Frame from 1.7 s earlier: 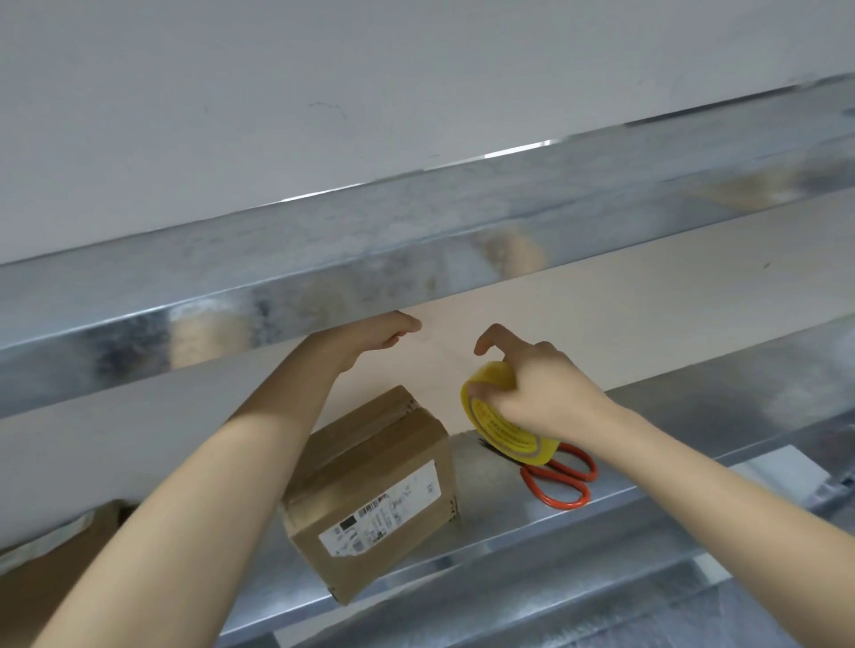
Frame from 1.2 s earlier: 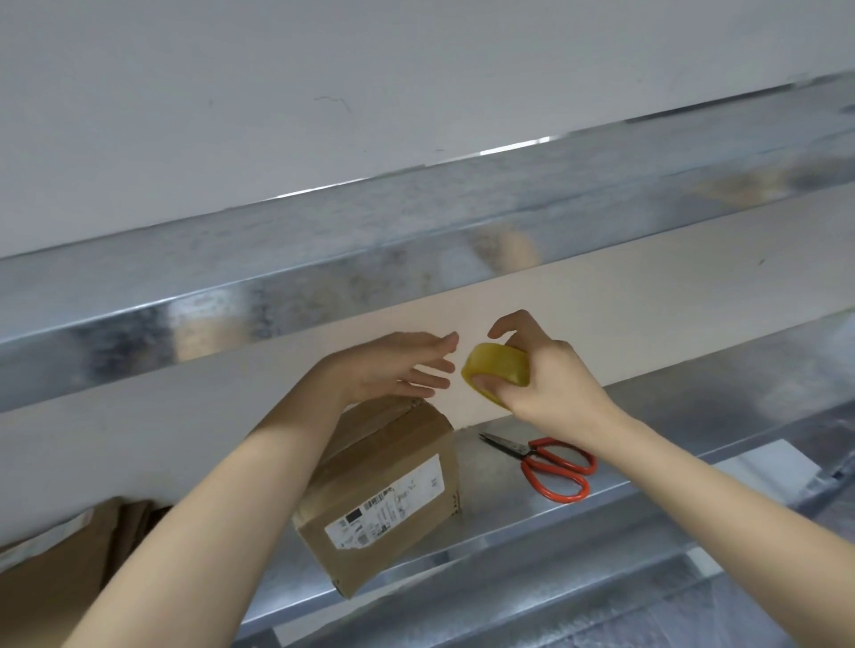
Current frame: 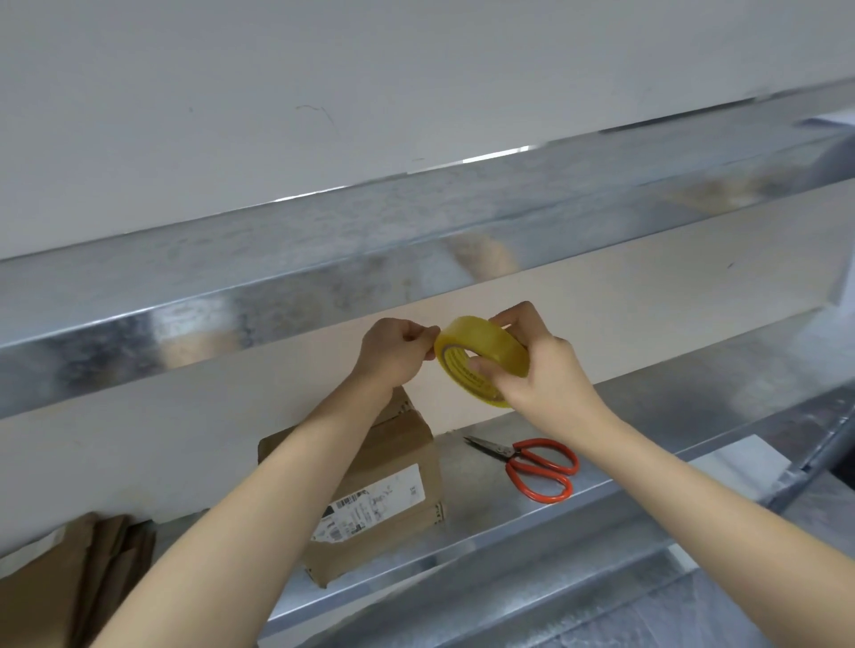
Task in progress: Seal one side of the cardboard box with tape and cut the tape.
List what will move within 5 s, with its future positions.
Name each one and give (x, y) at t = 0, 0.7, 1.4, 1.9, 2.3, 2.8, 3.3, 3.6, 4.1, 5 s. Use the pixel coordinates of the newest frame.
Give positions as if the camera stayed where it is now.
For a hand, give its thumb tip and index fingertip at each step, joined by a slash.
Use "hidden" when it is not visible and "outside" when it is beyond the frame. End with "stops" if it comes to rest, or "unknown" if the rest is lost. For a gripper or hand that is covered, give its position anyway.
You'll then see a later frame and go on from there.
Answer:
small cardboard box with white label: (361, 488) (361, 488) (347, 474) (342, 488) (312, 484) (296, 513) (314, 516) (314, 509) (325, 488) (340, 496)
yellow roll of clear tape: (482, 361) (498, 438) (458, 479) (462, 480) (430, 492) (406, 509) (447, 517) (437, 529) (436, 518) (472, 512)
left hand: (436, 323)/(440, 342) (409, 324)/(408, 339) (403, 364)/(398, 375) (401, 366)/(398, 377) (385, 366)/(384, 376) (374, 369)/(374, 379) (402, 365)/(396, 370) (404, 379)/(397, 381) (395, 372)/(390, 373) (394, 375)/(392, 380)
right hand: (467, 357)/(491, 325) (452, 395)/(453, 377) (422, 414)/(430, 420) (426, 410)/(434, 415) (405, 422)/(426, 421) (392, 438)/(392, 458) (404, 440)/(425, 399) (397, 455)/(410, 401) (395, 443)/(406, 402) (433, 462)/(446, 439)

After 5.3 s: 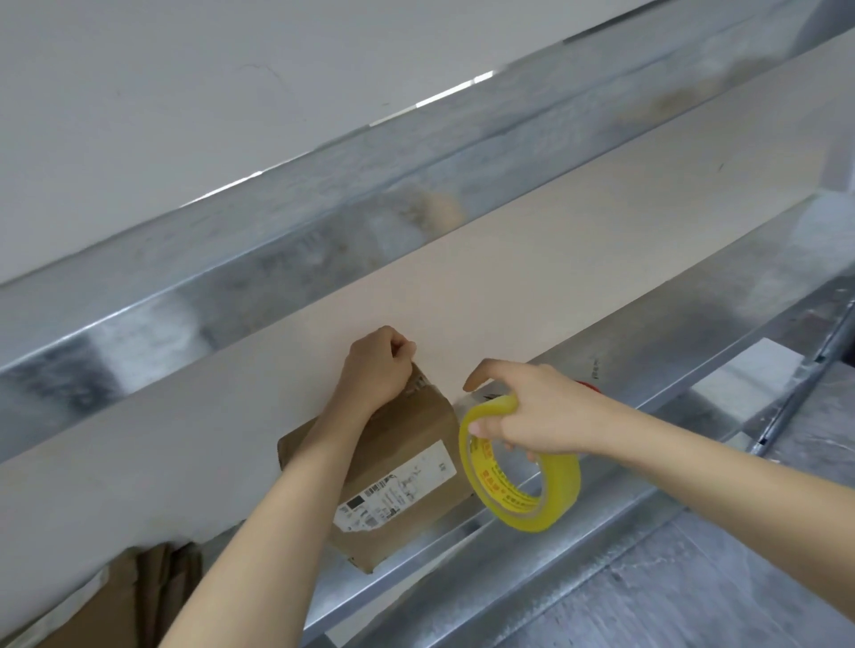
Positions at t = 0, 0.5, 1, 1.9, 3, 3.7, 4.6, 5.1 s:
small cardboard box with white label: (382, 468) (385, 467) (386, 465) (391, 464) (389, 467) (379, 467) (384, 487) (384, 500)
yellow roll of clear tape: (520, 464) (505, 467) (504, 466) (504, 459) (503, 461) (501, 464) (495, 471) (495, 472)
left hand: (407, 339)/(405, 346) (406, 345)/(400, 357) (405, 346)/(399, 360) (402, 338)/(400, 357) (400, 339)/(393, 362) (428, 347)/(433, 355) (403, 358)/(385, 385) (450, 393)/(444, 414)
right hand: (467, 419)/(460, 388) (455, 415)/(451, 397) (455, 415)/(450, 397) (453, 408)/(448, 390) (455, 411)/(451, 397) (451, 420)/(447, 403) (446, 424)/(445, 404) (446, 428)/(444, 414)

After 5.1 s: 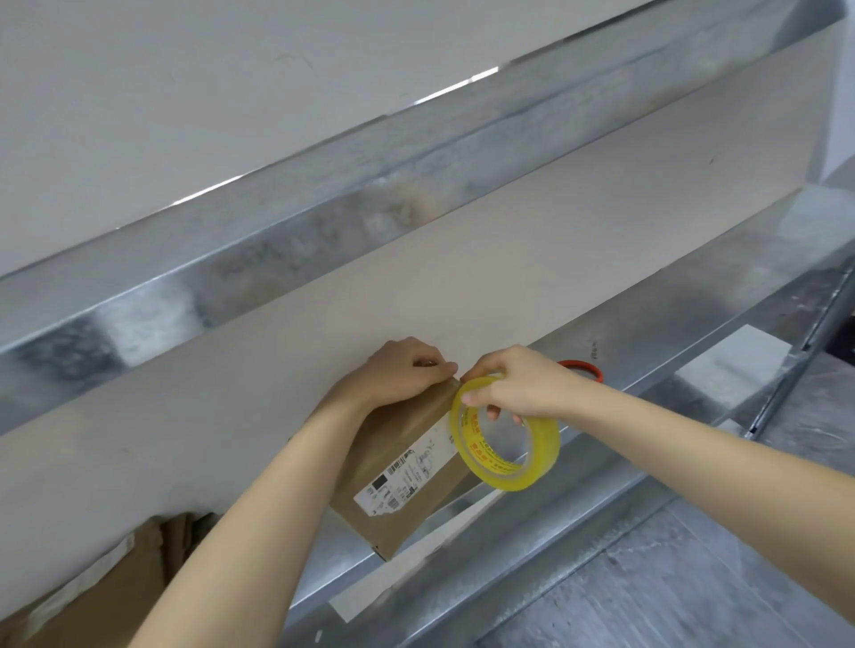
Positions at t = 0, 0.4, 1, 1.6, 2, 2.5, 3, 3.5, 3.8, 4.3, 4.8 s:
small cardboard box with white label: (401, 461) (385, 460) (391, 464) (378, 458) (376, 451) (385, 452) (396, 448) (376, 456) (366, 457) (353, 464) (334, 471)
yellow roll of clear tape: (504, 433) (495, 443) (510, 467) (488, 468) (482, 461) (484, 480) (477, 491) (454, 498) (452, 511) (416, 540) (391, 559)
left hand: (461, 364)/(455, 383) (459, 370)/(454, 377) (465, 388)/(461, 394) (449, 383)/(428, 389) (451, 385)/(426, 400) (470, 415)/(419, 393) (465, 415)/(425, 394) (448, 434)/(407, 417) (449, 455)/(402, 426) (413, 476)/(380, 436) (400, 497)/(370, 449)
right hand: (459, 393)/(456, 383) (454, 403)/(471, 395) (464, 428)/(479, 427) (455, 441)/(466, 419) (449, 431)/(465, 373) (470, 453)/(457, 370) (466, 471)/(424, 421) (452, 501)/(420, 437) (467, 498)/(425, 439) (412, 454)/(379, 441) (390, 473)/(391, 460)

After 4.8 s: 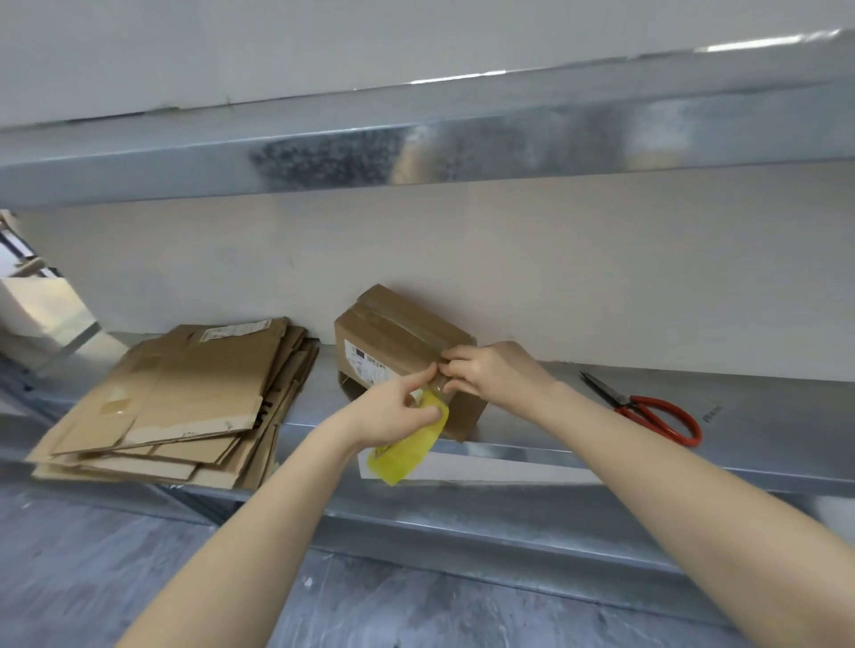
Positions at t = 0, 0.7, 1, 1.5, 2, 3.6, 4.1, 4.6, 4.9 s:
yellow roll of clear tape: (407, 440) (399, 440) (401, 442) (402, 444) (423, 452) (384, 442) (384, 440) (380, 440) (368, 443)
red-handled scissors: (645, 412) (645, 412) (645, 412) (645, 412) (645, 412) (612, 402) (552, 414) (479, 429) (497, 451)
left hand: (439, 403)/(439, 357) (432, 396)/(431, 355) (427, 406)/(405, 386) (430, 414)/(412, 391) (437, 419)/(422, 407) (423, 413)/(429, 375) (419, 414)/(425, 375) stops
right hand: (442, 383)/(450, 377) (433, 389)/(446, 363) (427, 381)/(447, 367) (428, 378)/(446, 368) (430, 381)/(445, 369) (579, 430)/(603, 429) unknown

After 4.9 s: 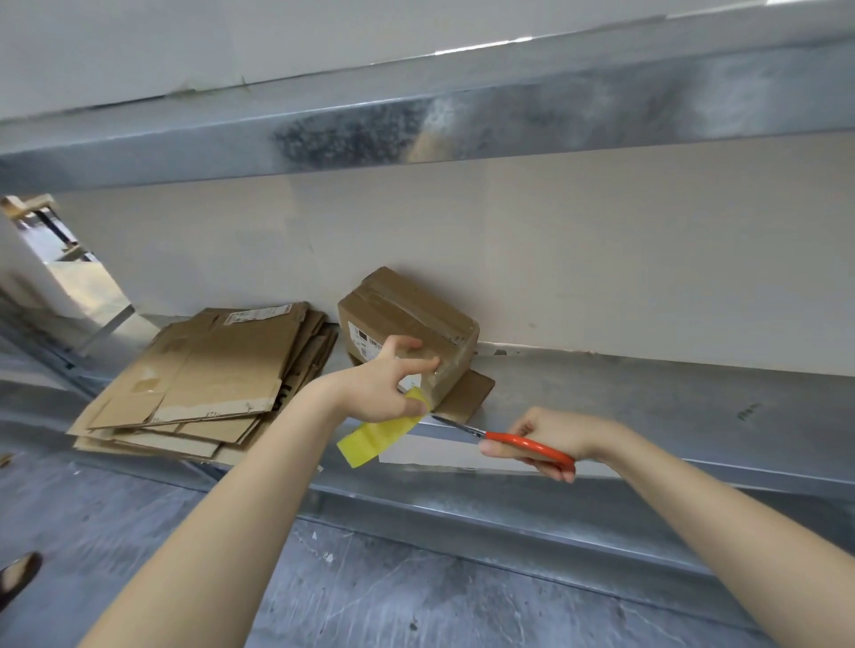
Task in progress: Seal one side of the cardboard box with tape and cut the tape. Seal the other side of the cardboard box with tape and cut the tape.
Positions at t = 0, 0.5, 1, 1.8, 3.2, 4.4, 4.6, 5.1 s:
small cardboard box with white label: (409, 334) (465, 344) (458, 345) (458, 345) (449, 345) (428, 336) stops
yellow roll of clear tape: (382, 429) (473, 414) (471, 430) (478, 443) (636, 379) (643, 389) stops
red-handled scissors: (510, 444) (642, 405) (667, 416) (684, 422) stops
left hand: (427, 405)/(439, 359) (515, 392)/(526, 329) (506, 409)/(507, 356) (518, 429)/(516, 368) (470, 384)/(496, 343) (472, 359)/(487, 364) (472, 359)/(486, 364) (471, 364)/(480, 363)
right hand: (474, 446)/(530, 462) (619, 396)/(662, 422) (663, 408)/(686, 419) (508, 392)/(505, 400) (630, 388)/(615, 365) (496, 348)/(486, 350) (506, 341)/(501, 335) (486, 347)/(478, 342)

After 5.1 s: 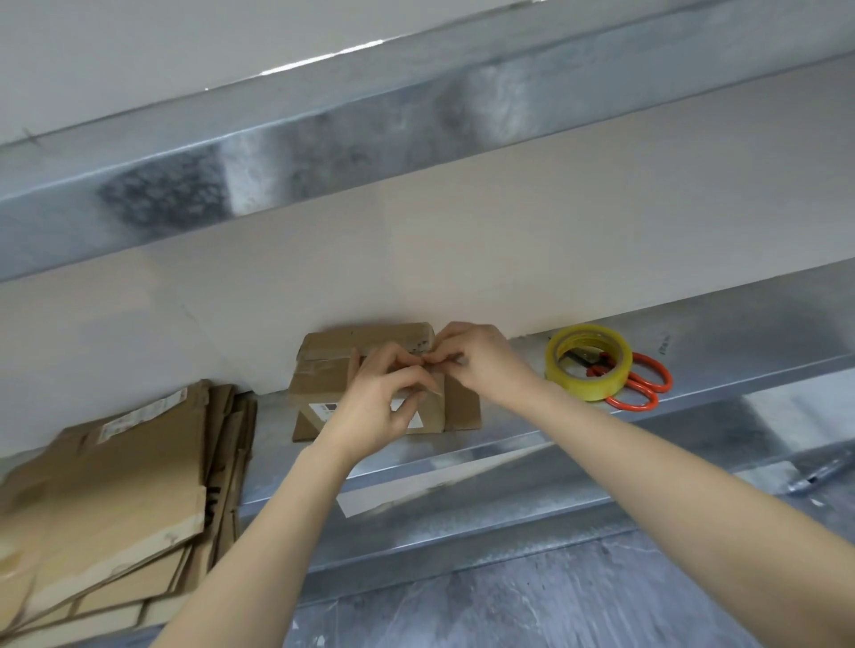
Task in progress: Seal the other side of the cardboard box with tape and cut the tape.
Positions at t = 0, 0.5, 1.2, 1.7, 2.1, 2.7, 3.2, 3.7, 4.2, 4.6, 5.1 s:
small cardboard box with white label: (370, 382) (369, 381) (367, 382) (366, 381) (365, 381) (366, 382) (369, 385) (369, 379) (365, 335) (440, 365) (446, 373)
left hand: (424, 391)/(433, 387) (425, 395)/(425, 400) (429, 401)/(412, 389) (430, 388)/(431, 386) (428, 390)/(427, 386) (331, 352)/(340, 348) (337, 358)/(304, 338) (340, 350)/(283, 329) (411, 333)/(365, 278) (464, 378)/(442, 332) (482, 354)/(457, 329)
right hand: (433, 367)/(423, 364) (432, 370)/(433, 368) (431, 376)/(441, 371) (424, 386)/(432, 371) (421, 387)/(434, 365) (417, 396)/(427, 355) (427, 391)/(434, 368) (427, 398)/(432, 360) (424, 371)/(436, 307) (477, 352)/(458, 317) (547, 358)/(535, 334)

